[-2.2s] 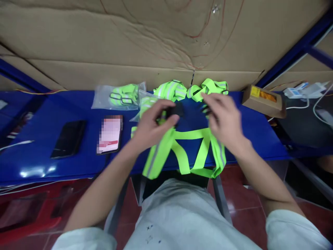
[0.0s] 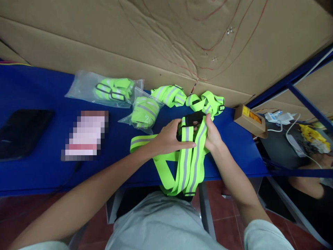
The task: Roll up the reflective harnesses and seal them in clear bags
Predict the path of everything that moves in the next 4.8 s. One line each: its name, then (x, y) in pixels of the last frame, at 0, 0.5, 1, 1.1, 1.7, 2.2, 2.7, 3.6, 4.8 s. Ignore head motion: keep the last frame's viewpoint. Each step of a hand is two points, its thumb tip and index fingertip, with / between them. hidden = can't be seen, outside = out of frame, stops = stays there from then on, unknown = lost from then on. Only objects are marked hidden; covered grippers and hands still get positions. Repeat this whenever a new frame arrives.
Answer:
neon reflective harness: (186, 153) (178, 150) (179, 150) (179, 150) (174, 143) (177, 143) (172, 141) stops
left hand: (195, 144)/(186, 123) (186, 120)/(183, 126) (191, 133)/(191, 125) (191, 132)/(191, 122) (188, 131)/(188, 125) (191, 140)/(196, 134) (187, 132)/(191, 127) (190, 135)/(194, 135) (189, 142)/(196, 138)
right hand: (207, 111)/(195, 123) (191, 123)/(183, 130) unknown

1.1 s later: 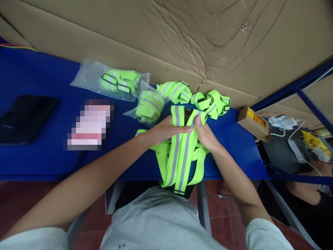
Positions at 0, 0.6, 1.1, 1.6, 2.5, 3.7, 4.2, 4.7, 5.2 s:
neon reflective harness: (182, 147) (179, 140) (182, 140) (177, 137) (176, 140) (178, 139) (176, 143) (179, 138) (188, 127)
left hand: (196, 130)/(196, 120) (194, 129)/(194, 123) (197, 138)/(201, 132) (193, 130)/(197, 125) (196, 133)/(199, 133) (194, 140)/(201, 137) (193, 136)/(198, 138) (191, 134)/(201, 135) (197, 140)/(200, 132)
right hand: (197, 115)/(183, 111) (176, 108)/(184, 116) (181, 103)/(182, 103) (171, 119)/(179, 116) (176, 99)/(177, 107) (179, 96)/(183, 108) (170, 128)/(173, 124) (173, 115)/(181, 115) (184, 99)/(188, 87)

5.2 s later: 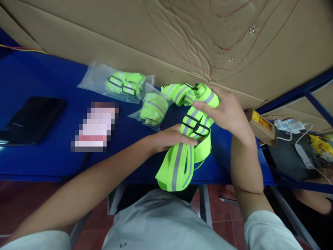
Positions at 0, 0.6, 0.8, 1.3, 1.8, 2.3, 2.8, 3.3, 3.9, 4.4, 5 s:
neon reflective harness: (193, 131) (190, 125) (189, 125) (198, 118) (197, 117) (198, 121) (192, 124) (190, 124) (185, 124) (184, 121) (200, 97)
left hand: (202, 144)/(205, 135) (202, 144)/(203, 131) (206, 141)/(204, 124) (190, 134)/(191, 131) (200, 138)/(198, 128) (200, 138)/(199, 132) (197, 144)/(201, 135) (195, 139)/(196, 140) (199, 134)/(201, 133) (195, 136)/(202, 133) (192, 110)/(181, 118)
right hand: (190, 103)/(194, 90) (189, 104)/(197, 79) (184, 103)/(196, 80) (199, 100)/(205, 78) (196, 97)/(203, 80) (198, 102)/(198, 97) (194, 103)/(196, 110) (194, 110)/(198, 118) (184, 111)/(180, 107) (175, 113)/(173, 92) (195, 97)/(203, 71)

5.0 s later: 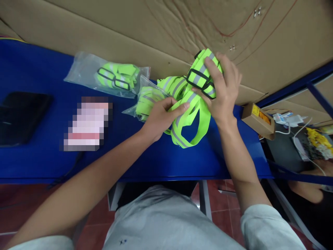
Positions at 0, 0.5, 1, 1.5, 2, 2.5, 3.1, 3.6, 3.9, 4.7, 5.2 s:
neon reflective harness: (199, 90) (208, 82) (182, 98) (191, 104) (190, 103) (188, 113) (184, 119) (186, 114) (186, 108) (184, 120) (186, 120)
left hand: (191, 104)/(180, 114) (198, 131)/(197, 108) (199, 133)/(197, 125) (194, 133)/(194, 126) (187, 122)/(183, 117) (194, 129)/(191, 118) (198, 128)/(197, 123) (196, 120)/(190, 110) (190, 106)/(177, 100) (175, 97)/(175, 98) (173, 99)/(174, 105)
right hand: (194, 90)/(203, 61) (199, 89)/(209, 55) (179, 109)/(164, 83) (183, 112)/(177, 81) (190, 92)/(187, 83) (187, 91)/(188, 89) (175, 116)/(172, 93) (173, 105)/(179, 105) (177, 96)/(181, 98) (196, 105)/(178, 109) (193, 116)/(185, 114)

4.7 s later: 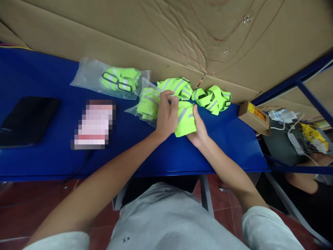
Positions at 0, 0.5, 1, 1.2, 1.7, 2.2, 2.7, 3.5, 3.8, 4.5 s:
neon reflective harness: (185, 119) (186, 119) (184, 120) (185, 119) (181, 113) (188, 112) (191, 109) (206, 104) (200, 106) (227, 146)
clear bag with rolled harness: (115, 79) (115, 79) (115, 79) (115, 79) (115, 79) (115, 79) (126, 80) (171, 91) stops
clear zip bag: hidden hidden hidden hidden hidden hidden hidden (116, 81) (110, 73) (184, 145)
left hand: (175, 97)/(176, 98) (173, 99)/(175, 105) unknown
right hand: (195, 104)/(178, 109) (193, 114)/(185, 113) (196, 111)/(184, 109) (200, 111)/(188, 112) (189, 114)/(178, 107) (189, 109)/(183, 107) (194, 104)/(188, 106) (209, 100)/(202, 101) (202, 103)/(198, 101) (228, 147)/(225, 140)

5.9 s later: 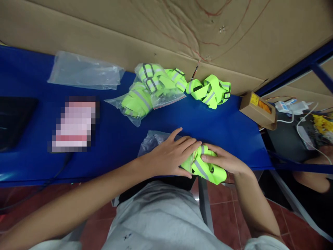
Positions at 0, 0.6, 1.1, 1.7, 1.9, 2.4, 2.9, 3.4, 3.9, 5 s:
neon reflective harness: (204, 164) (194, 147) (161, 141) (178, 138) (170, 142) (169, 130) (164, 125) (171, 135) (172, 137) (171, 144)
clear zip bag: (164, 149) (164, 146) (163, 141) (177, 138) (173, 138) (171, 125) (165, 120) (172, 130) (173, 132) (171, 139)
left hand: (191, 177)/(200, 143) (197, 163)/(195, 129) (194, 151)/(198, 119) (199, 149)/(208, 97) (194, 137)/(195, 130) (182, 105)/(183, 108) (171, 96)/(174, 103) (177, 105)/(179, 109) (181, 108)/(183, 112) (185, 117)/(183, 117)
right hand: (200, 158)/(197, 154) (193, 139)/(193, 128) (183, 145)/(187, 148) (190, 147)/(189, 153) (189, 146)/(189, 144) (190, 124)/(188, 111) (205, 109)/(202, 108) (199, 111)/(199, 116) (192, 115)/(193, 117) (186, 120)/(190, 123)

